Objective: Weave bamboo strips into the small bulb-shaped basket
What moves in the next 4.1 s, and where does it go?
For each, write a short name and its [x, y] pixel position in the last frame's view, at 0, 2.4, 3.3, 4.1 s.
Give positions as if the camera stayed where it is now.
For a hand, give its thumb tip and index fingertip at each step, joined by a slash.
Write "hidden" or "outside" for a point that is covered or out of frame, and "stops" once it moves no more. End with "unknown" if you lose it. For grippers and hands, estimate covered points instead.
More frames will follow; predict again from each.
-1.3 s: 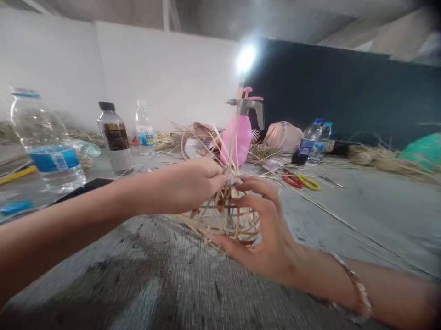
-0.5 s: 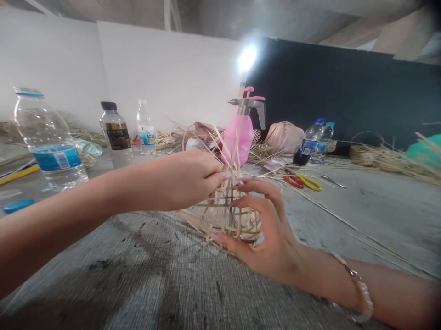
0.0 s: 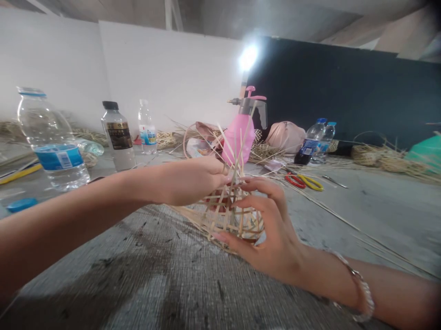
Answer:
small woven bamboo basket: [231, 210] [236, 203] [236, 203] [231, 205]
right hand: [222, 231]/[238, 208] [231, 216]/[236, 179] [230, 217]/[236, 185] [228, 228]/[229, 178]

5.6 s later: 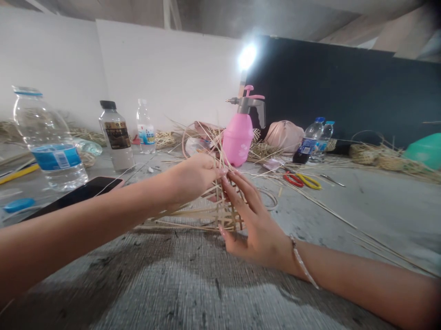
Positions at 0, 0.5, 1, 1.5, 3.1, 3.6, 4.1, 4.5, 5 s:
small woven bamboo basket: [225, 203] [226, 202] [226, 198] [227, 202] [220, 206] [219, 209] [215, 201] stops
left hand: [227, 172]/[223, 191] [228, 169]/[223, 185] [220, 188]/[213, 201] [224, 193]/[221, 204] unknown
right hand: [224, 225]/[222, 178] [226, 219]/[225, 179] [241, 182]/[233, 170] [251, 182]/[243, 194] [242, 195]/[233, 204] [239, 199]/[235, 213] [234, 196]/[230, 189] [230, 187]/[241, 199] [219, 202]/[249, 204]

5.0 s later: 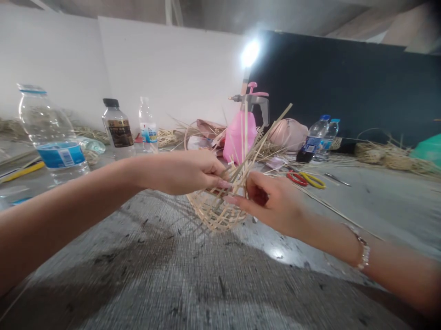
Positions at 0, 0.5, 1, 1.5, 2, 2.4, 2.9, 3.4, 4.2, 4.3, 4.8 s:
small woven bamboo basket: [220, 199] [220, 200] [222, 197] [220, 202] [220, 201] [224, 202] [229, 206] [233, 208] [223, 202] [223, 202] [222, 211]
left hand: [228, 185]/[209, 194] [232, 181]/[213, 189] [230, 181]/[209, 189] [228, 180]/[209, 186] [234, 179]/[210, 190] [227, 173]/[213, 185] [209, 193]/[224, 169] [238, 190]/[245, 147] [239, 167]/[231, 122] [240, 169]/[235, 126] [243, 180]/[262, 154]
right hand: [225, 199]/[257, 202] [226, 206]/[249, 176] [214, 232]/[239, 178] [212, 242]/[236, 177] [216, 235]/[238, 178] [216, 233]/[236, 177] [215, 238]/[235, 177] [216, 237]/[235, 179] [242, 182]/[245, 184] [245, 173]/[245, 190] [232, 184]/[242, 200]

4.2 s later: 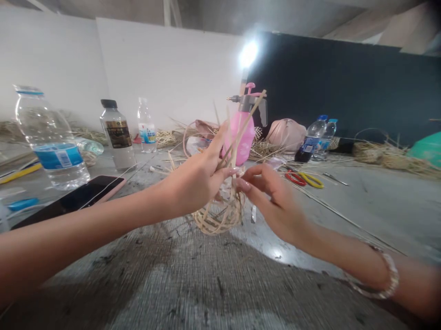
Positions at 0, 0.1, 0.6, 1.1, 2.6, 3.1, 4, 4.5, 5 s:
small woven bamboo basket: [218, 204] [219, 204] [218, 213] [222, 215] [215, 206] [216, 217] [223, 224] [221, 222] [219, 216]
left hand: [235, 170]/[226, 125] [235, 172]/[231, 128] [238, 182]/[257, 157] [242, 178]/[244, 173] [236, 176]/[234, 167] [242, 184]/[253, 174] [251, 182]/[252, 168] [250, 179]/[251, 170] [244, 173]/[244, 163]
right hand: [237, 184]/[241, 186] [240, 175]/[241, 192] [227, 186]/[237, 202] [236, 185]/[244, 202] [236, 196]/[235, 205] [234, 184]/[248, 220] [238, 195]/[273, 211] [239, 193]/[257, 215] [241, 189]/[266, 209]

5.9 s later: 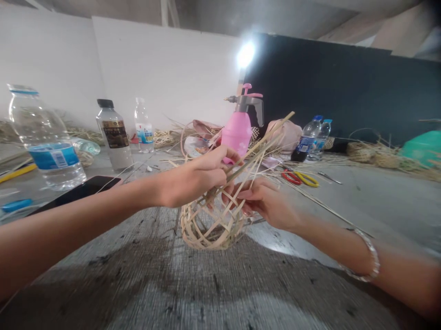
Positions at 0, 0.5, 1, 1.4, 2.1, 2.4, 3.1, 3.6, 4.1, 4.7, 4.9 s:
small woven bamboo basket: [212, 214] [212, 215] [213, 215] [213, 214] [209, 213] [209, 213] [215, 213] [215, 207] [212, 200] [215, 197] [213, 196]
left hand: [227, 180]/[243, 168] [228, 188]/[245, 169] [233, 186]/[247, 172] [237, 184]/[247, 173] [241, 181]/[227, 187] [235, 178]/[229, 183] [236, 175]/[228, 185] [235, 169]/[224, 176] [232, 165]/[222, 174] [227, 158]/[219, 168] [224, 159]/[218, 169]
right hand: [236, 195]/[232, 204] [233, 194]/[233, 208] [234, 196]/[237, 212] [234, 194]/[236, 211] [230, 191]/[249, 217] [231, 188]/[251, 212] [230, 184]/[252, 206] [234, 189]/[241, 205] [235, 194]/[240, 200] [235, 187]/[218, 180] [229, 195]/[215, 175]

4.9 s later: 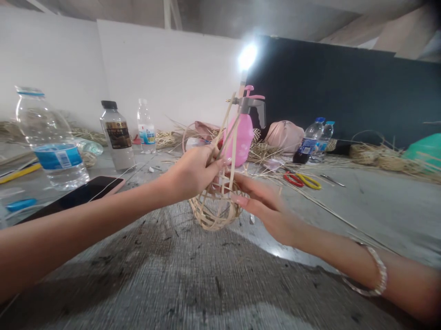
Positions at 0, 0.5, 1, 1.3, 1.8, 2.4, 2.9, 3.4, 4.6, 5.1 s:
small woven bamboo basket: [216, 197] [212, 199] [212, 207] [213, 207] [214, 207] [220, 198] [226, 194] [223, 196] stops
right hand: [232, 197]/[217, 176] [226, 196]/[215, 181] [226, 203]/[209, 186] [224, 208]/[212, 190] [222, 216]/[216, 200] [223, 197]/[217, 176] [235, 201]/[238, 168] [226, 214]/[219, 185] [225, 216]/[222, 184] [227, 214]/[223, 183]

